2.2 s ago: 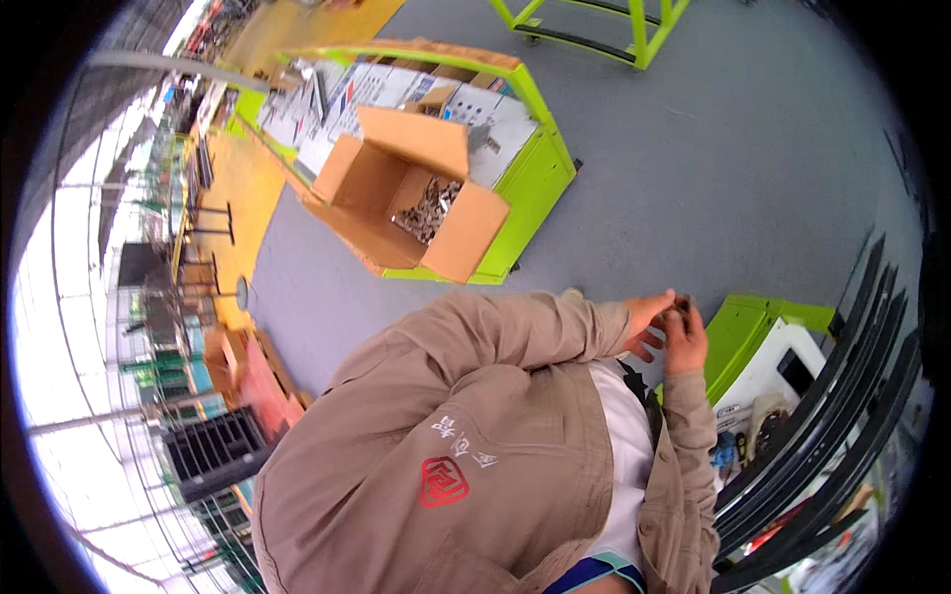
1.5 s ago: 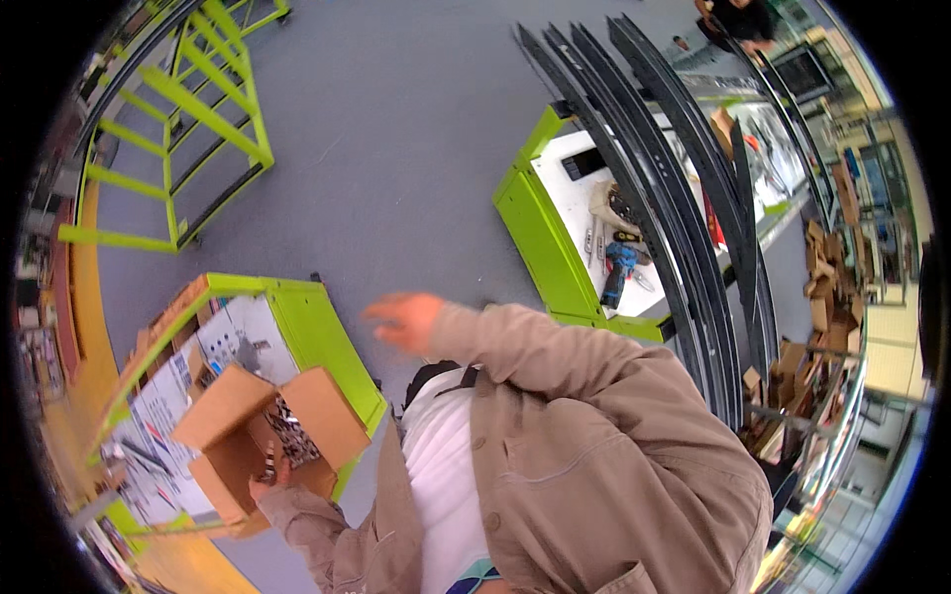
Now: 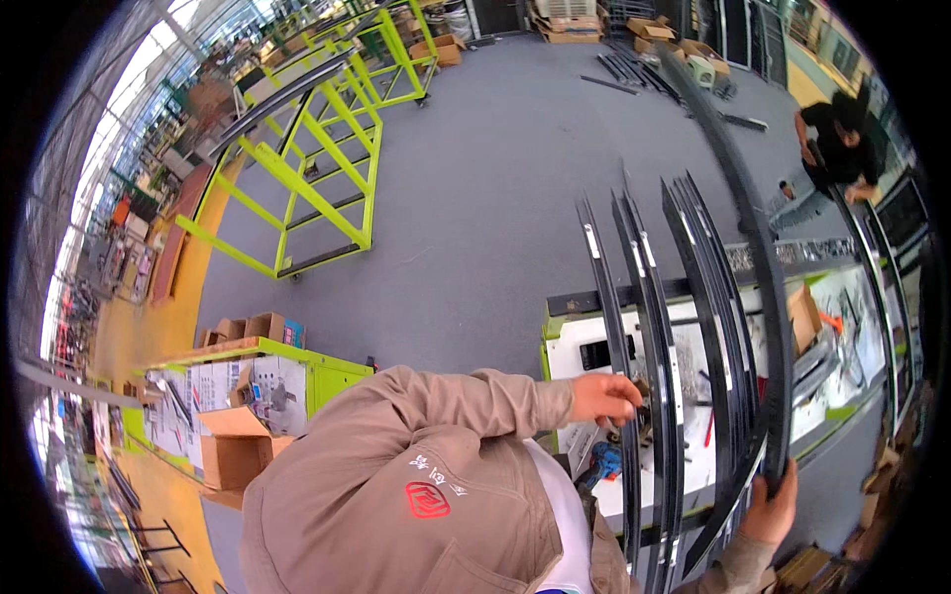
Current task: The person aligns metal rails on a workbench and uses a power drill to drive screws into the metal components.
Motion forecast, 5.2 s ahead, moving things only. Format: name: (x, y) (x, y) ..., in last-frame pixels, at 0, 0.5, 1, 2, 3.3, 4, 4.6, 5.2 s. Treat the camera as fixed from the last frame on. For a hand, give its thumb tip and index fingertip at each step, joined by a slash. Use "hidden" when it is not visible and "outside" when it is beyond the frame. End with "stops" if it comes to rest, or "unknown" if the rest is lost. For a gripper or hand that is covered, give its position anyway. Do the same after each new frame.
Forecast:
plain long dark metal rail: (767, 275) (359, 169) (347, 86) (380, 19) hidden hidden hidden hidden
left hand: (629, 408)/(637, 403) (419, 183)/(435, 190) (382, 140)/(392, 137) (306, 139)/(294, 142) outside (511, 260)/(531, 270) (602, 346)/(617, 352) (600, 370)/(602, 366)
right hand: (762, 485)/(790, 458) (546, 326)/(555, 257) (427, 205)/(444, 198) (375, 45)/(384, 48) (476, 145)/(485, 147) (532, 413)/(544, 415) (557, 445)/(570, 452) (568, 459)/(578, 456)

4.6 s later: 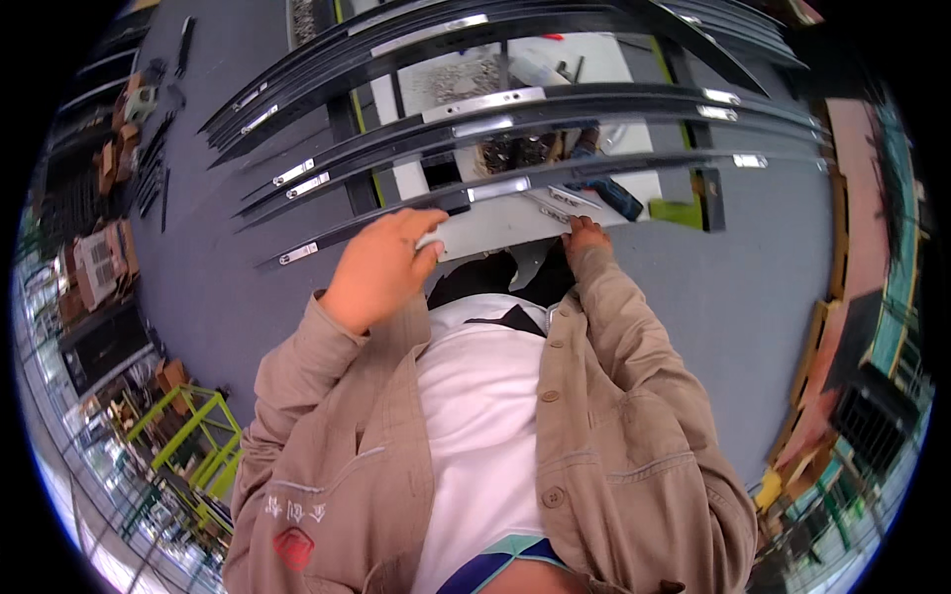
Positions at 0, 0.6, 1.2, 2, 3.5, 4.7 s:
silver lock plate with holes: hidden (556, 239) (505, 234) (499, 218) (579, 214) (501, 194)
left hand: (433, 246)/(440, 218) (469, 234)/(463, 224) (476, 238)/(474, 226) (520, 242)/(513, 199) (427, 250)/(418, 211) (459, 206)/(468, 217)
right hand: (565, 232)/(573, 213) (596, 260)/(588, 238) (560, 222)/(554, 219) (501, 232)/(494, 209) (606, 220)/(604, 209) (550, 185)/(547, 178)

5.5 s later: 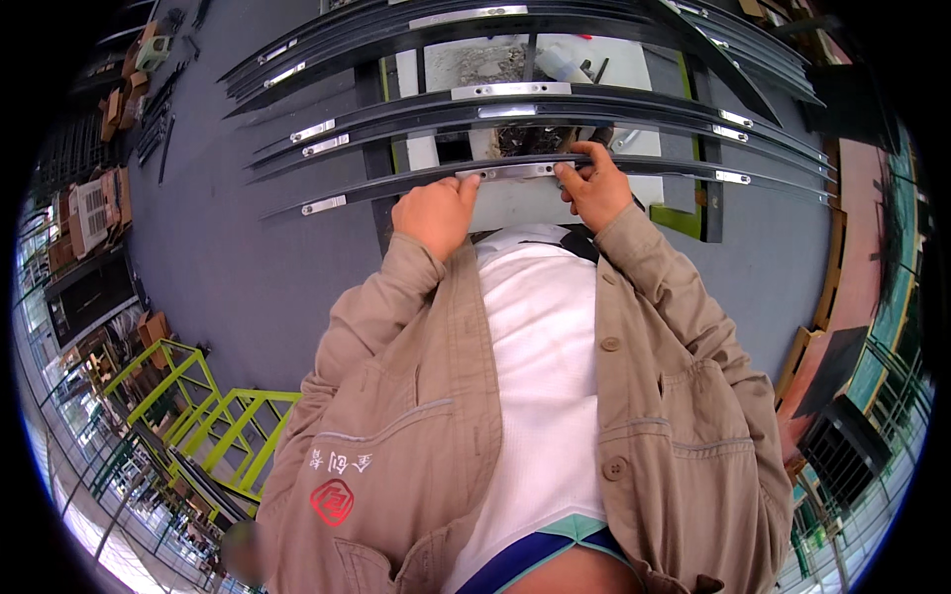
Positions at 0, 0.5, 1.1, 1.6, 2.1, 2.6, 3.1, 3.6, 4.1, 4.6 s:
dark metal rail with silver fittings: (508, 166) (534, 173) (544, 182) (544, 185) (549, 185) (548, 186) (548, 185) (547, 186) (549, 183) (486, 189)
silver lock plate with holes: (508, 172) (531, 168) (542, 172) (539, 179) (540, 182) (541, 182) (542, 181) (542, 181) (543, 180) (485, 184)
left hand: (477, 186)/(460, 194) (502, 200)/(511, 165) (522, 208)/(514, 173) (518, 213)/(510, 177) (519, 214)/(510, 175) (517, 213)/(512, 176) (518, 212)/(512, 174) (516, 212)/(512, 174) (515, 213)/(514, 176) (424, 192)/(412, 170)
right hand: (557, 168)/(567, 155) (590, 193)/(569, 145) (591, 199)/(583, 165) (591, 207)/(592, 172) (593, 210)/(598, 174) (595, 210)/(597, 173) (595, 211)/(600, 174) (594, 209)/(601, 175) (596, 209)/(596, 167) (528, 208)/(513, 171)

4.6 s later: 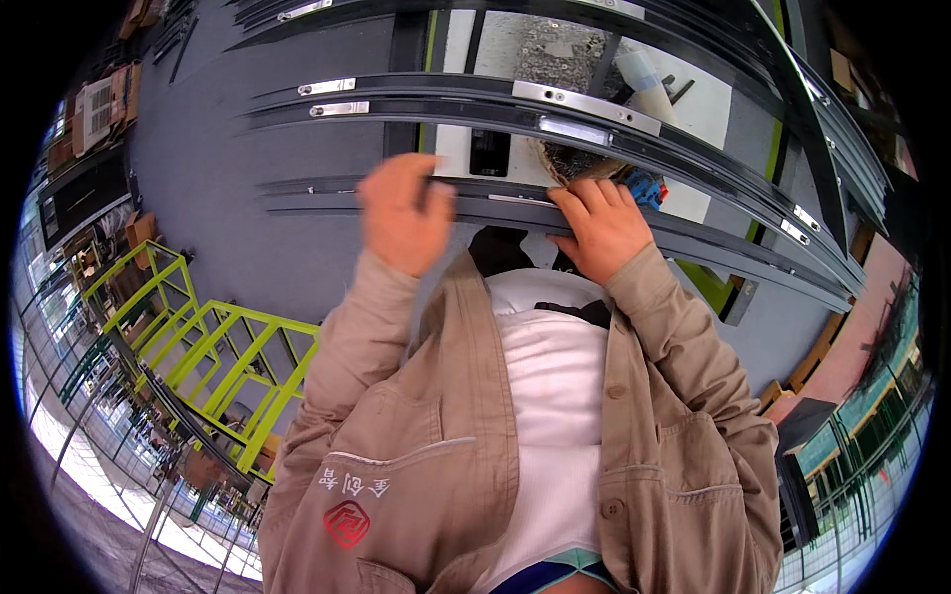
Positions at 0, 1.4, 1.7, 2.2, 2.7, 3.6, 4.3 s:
dark metal rail with silver fittings: (520, 205) (522, 206) (540, 214) (555, 212) (569, 195) (591, 194) (580, 153)
dark metal rail with silver fittings: (574, 131) (574, 131) (574, 131) (574, 131) (578, 123) (583, 156) (554, 203)
silver lock plate with holes: (520, 198) (525, 201) (539, 209) (555, 214) (579, 199) (591, 196) (587, 155)
left hand: (447, 193)/(439, 164) (330, 178)/(319, 170) (513, 235)/(525, 197) (503, 212)/(537, 201) (515, 197)/(542, 183) (530, 199)/(579, 194) (490, 241)/(521, 236)
right hand: (560, 238)/(558, 194) (562, 239)/(563, 202) (562, 240)/(562, 204) (583, 234)/(580, 209) (655, 169)/(657, 159) (684, 229)/(678, 218) (646, 259)/(639, 253)

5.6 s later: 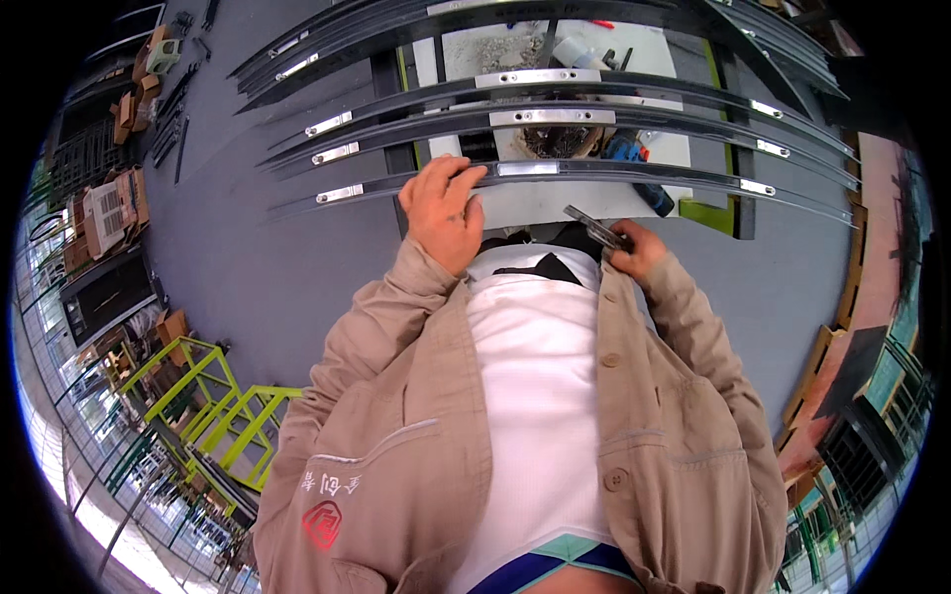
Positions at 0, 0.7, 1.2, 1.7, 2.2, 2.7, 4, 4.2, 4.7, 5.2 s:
dark metal rail with silver fittings: (528, 169) (534, 169) (534, 169) (534, 169) (551, 168) (559, 170) (568, 167) (578, 170) (583, 171) (571, 196)
silver lock plate with holes: (597, 227) (593, 218) (533, 161) (534, 163) (552, 165) (555, 169) (557, 166) (560, 174) hidden hidden
left hand: (472, 202)/(479, 172) (537, 260)/(544, 238) (476, 158)/(485, 154) (479, 159)/(474, 156) (539, 168)/(521, 161) (539, 168)/(518, 165) (550, 175)/(568, 152) (553, 192)/(580, 165) (561, 196)/(578, 164) (534, 219)/(522, 177)
right hand: (610, 253)/(614, 231) (590, 206)/(569, 189) (588, 155)/(598, 155) (582, 159)/(605, 159) (583, 165)/(607, 166) (622, 171)/(626, 166) (632, 174)/(617, 159) (626, 173)/(613, 157) (605, 174)/(604, 160) (616, 211)/(618, 176)

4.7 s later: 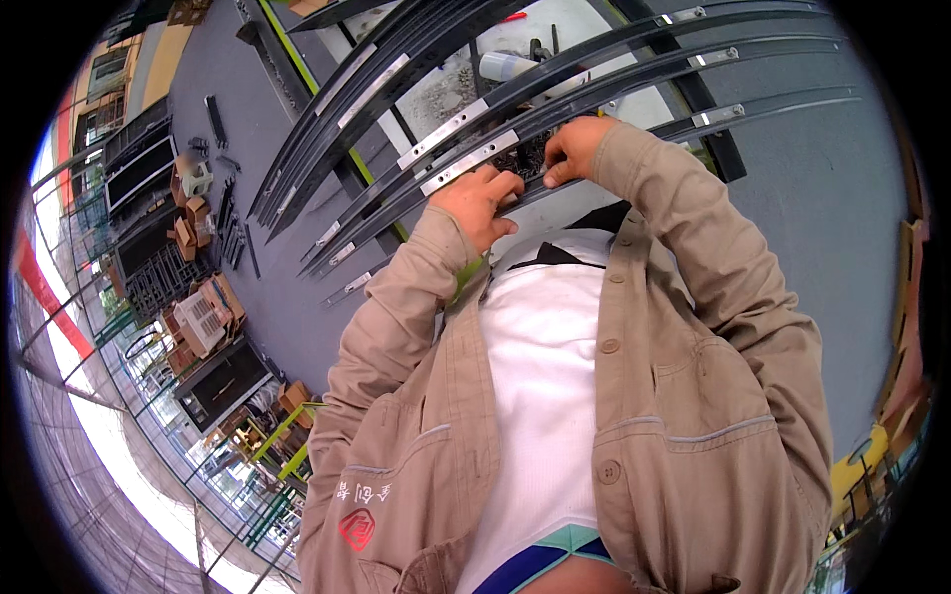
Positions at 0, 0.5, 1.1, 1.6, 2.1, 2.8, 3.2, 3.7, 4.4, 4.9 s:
dark metal rail with silver fittings: (526, 193) (532, 217) (532, 215) (526, 217) (533, 212) (514, 224) (483, 235) stops
silver lock plate with holes: hidden hidden (538, 226) (528, 224) (535, 219) (521, 227) (492, 239) stops
left hand: (514, 226)/(517, 189) (513, 249)/(489, 215) (518, 245)/(494, 206) (521, 237)/(496, 203) (518, 236)/(495, 205) (519, 235)/(498, 210) (478, 253)/(452, 224) (467, 258)/(439, 231) (384, 291)/(366, 272) (382, 293)/(366, 273)
right hand: (552, 183)/(555, 165) (582, 211)/(568, 177) (588, 202)/(571, 170) unknown

